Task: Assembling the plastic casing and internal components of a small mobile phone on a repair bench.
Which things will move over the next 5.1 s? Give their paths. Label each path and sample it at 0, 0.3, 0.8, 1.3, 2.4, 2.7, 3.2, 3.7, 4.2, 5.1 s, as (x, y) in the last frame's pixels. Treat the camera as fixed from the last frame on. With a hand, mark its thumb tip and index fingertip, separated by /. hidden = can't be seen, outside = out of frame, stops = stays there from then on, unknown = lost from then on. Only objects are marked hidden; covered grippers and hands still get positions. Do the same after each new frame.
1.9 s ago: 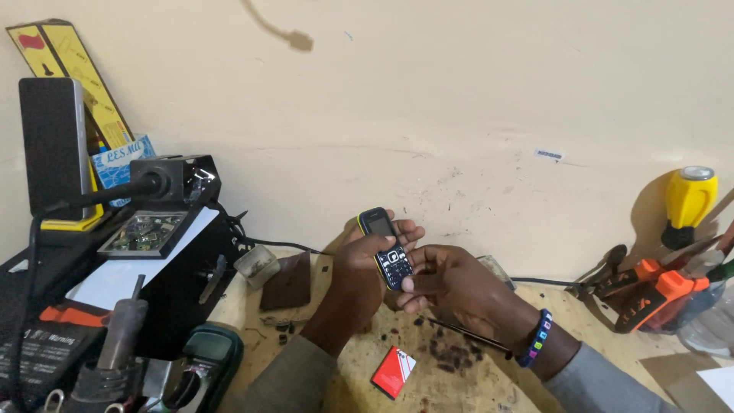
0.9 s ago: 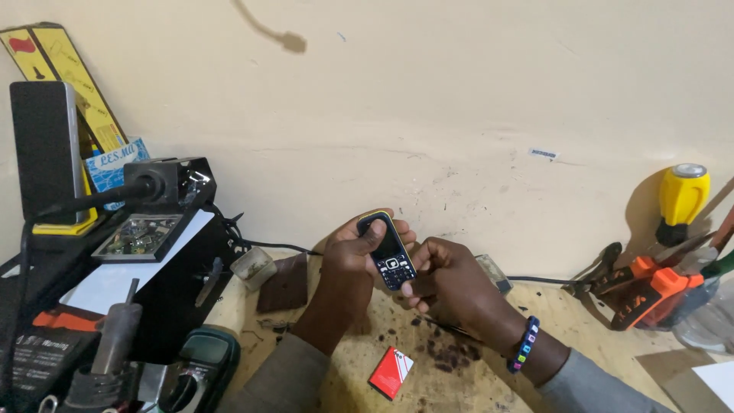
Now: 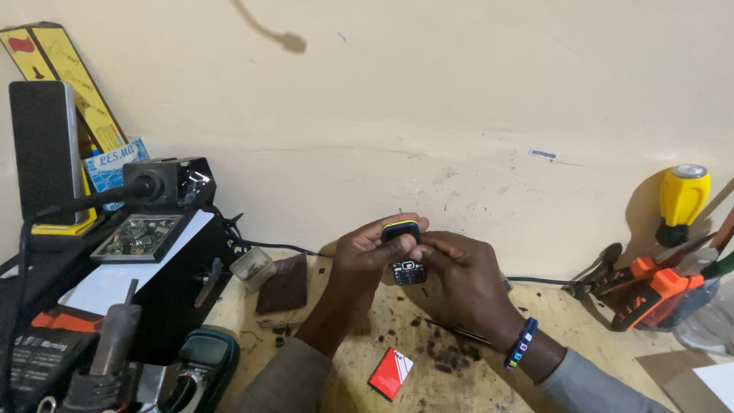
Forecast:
black and neon yellow keypad phone: (405, 252) (402, 249) (393, 238) (407, 226) (419, 241) (414, 239) (404, 236) (410, 233) (407, 239) (408, 233)
left hand: (414, 237)/(413, 214) (406, 239)/(402, 219) (386, 225)/(385, 211) (412, 243)/(408, 230) (417, 244)/(412, 227) (420, 246)/(411, 225) (408, 248)/(399, 224) (405, 238)/(394, 210) (394, 233)/(398, 225) (404, 239)/(405, 223)
right hand: (415, 244)/(403, 240) (408, 252)/(405, 245) (405, 258)/(409, 248) (411, 246)/(412, 245) (419, 256)/(416, 239) (425, 248)/(423, 233) (418, 247)/(414, 227) (429, 243)/(420, 230) (416, 251)/(405, 237) (415, 249)/(409, 226)

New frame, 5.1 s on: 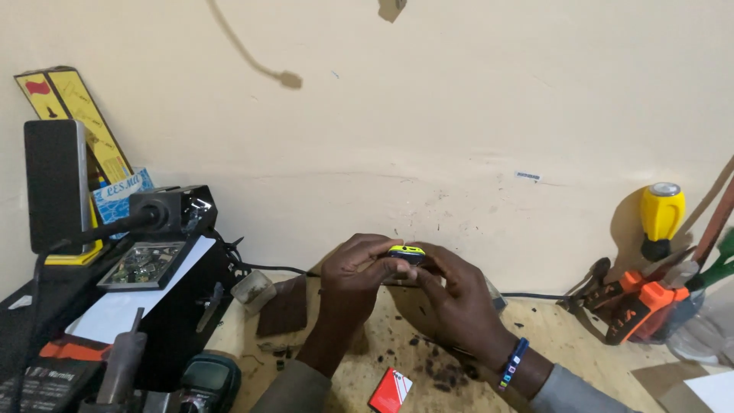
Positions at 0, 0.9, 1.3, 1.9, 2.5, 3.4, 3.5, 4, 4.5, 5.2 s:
left hand: (402, 259)/(402, 244) (397, 260)/(407, 250) (400, 262)/(409, 256) (402, 268)/(408, 243) (395, 261)/(412, 243) (396, 265)/(404, 255) (397, 268)/(404, 260) (401, 267)/(406, 246) (401, 272)/(402, 247) (390, 261)/(383, 226)
right hand: (413, 269)/(406, 246) (418, 273)/(407, 255) (416, 275)/(407, 255) (420, 270)/(416, 254) (407, 284)/(411, 267) (412, 277)/(409, 253) (411, 277)/(405, 258) (432, 257)/(423, 245) (419, 266)/(416, 259) (405, 291)/(424, 249)

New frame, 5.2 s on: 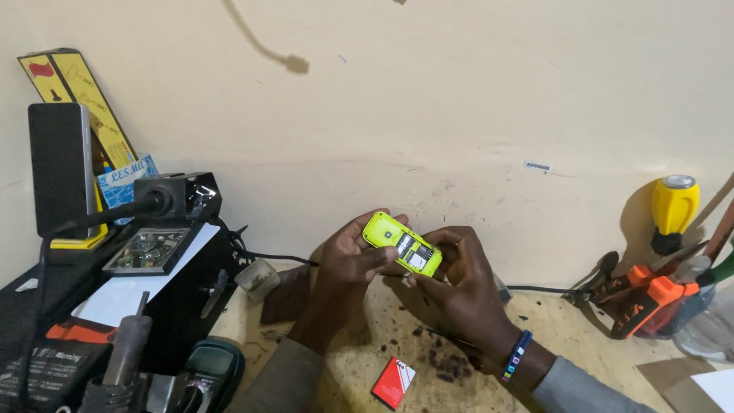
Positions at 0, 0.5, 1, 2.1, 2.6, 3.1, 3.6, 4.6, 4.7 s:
black and neon yellow keypad phone: (403, 244) (398, 246) (400, 251) (377, 242) (377, 243) (376, 242) (383, 244) (399, 253) (399, 252)
red and white phone battery: (393, 382) (393, 382) (393, 382) (416, 261) (424, 249) (422, 252) (410, 251) (402, 263) (401, 264)
left hand: (394, 250)/(388, 215) (378, 231)/(398, 216) (386, 239)/(407, 226) (366, 219)/(391, 218) (364, 215)/(390, 220) (363, 215)/(389, 218) (372, 219)/(398, 220) (386, 230)/(413, 233) (386, 230)/(414, 232)
right hand: (409, 280)/(429, 239) (395, 298)/(417, 246) (388, 303)/(421, 256) (417, 264)/(408, 233) (421, 259)/(419, 237) (413, 261)/(405, 247) stops

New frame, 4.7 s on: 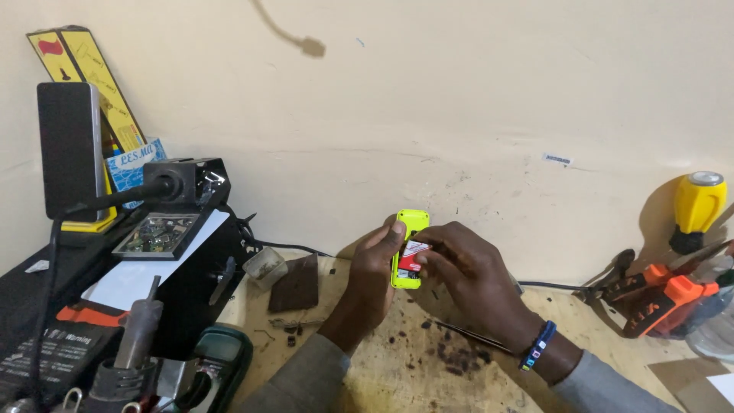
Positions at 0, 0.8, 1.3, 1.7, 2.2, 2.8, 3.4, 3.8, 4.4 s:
black and neon yellow keypad phone: (409, 245) (410, 247) (411, 246) (411, 247) (408, 249) (406, 246) (403, 253) (409, 255) (458, 265)
left hand: (397, 222)/(424, 225) (399, 223)/(424, 229) (398, 223)/(424, 231) (405, 223)/(426, 233) (406, 236)/(414, 246) (389, 229)/(416, 210) (402, 228)/(406, 217) (412, 234)/(410, 226) (459, 248)/(445, 270)
right hand: (422, 257)/(413, 237) (424, 253)/(417, 239) (423, 257)/(415, 241) (419, 265)/(413, 244) (417, 267)/(412, 246) (423, 268)/(405, 241) (413, 262)/(398, 250) (418, 268)/(405, 258) (470, 272)/(457, 264)

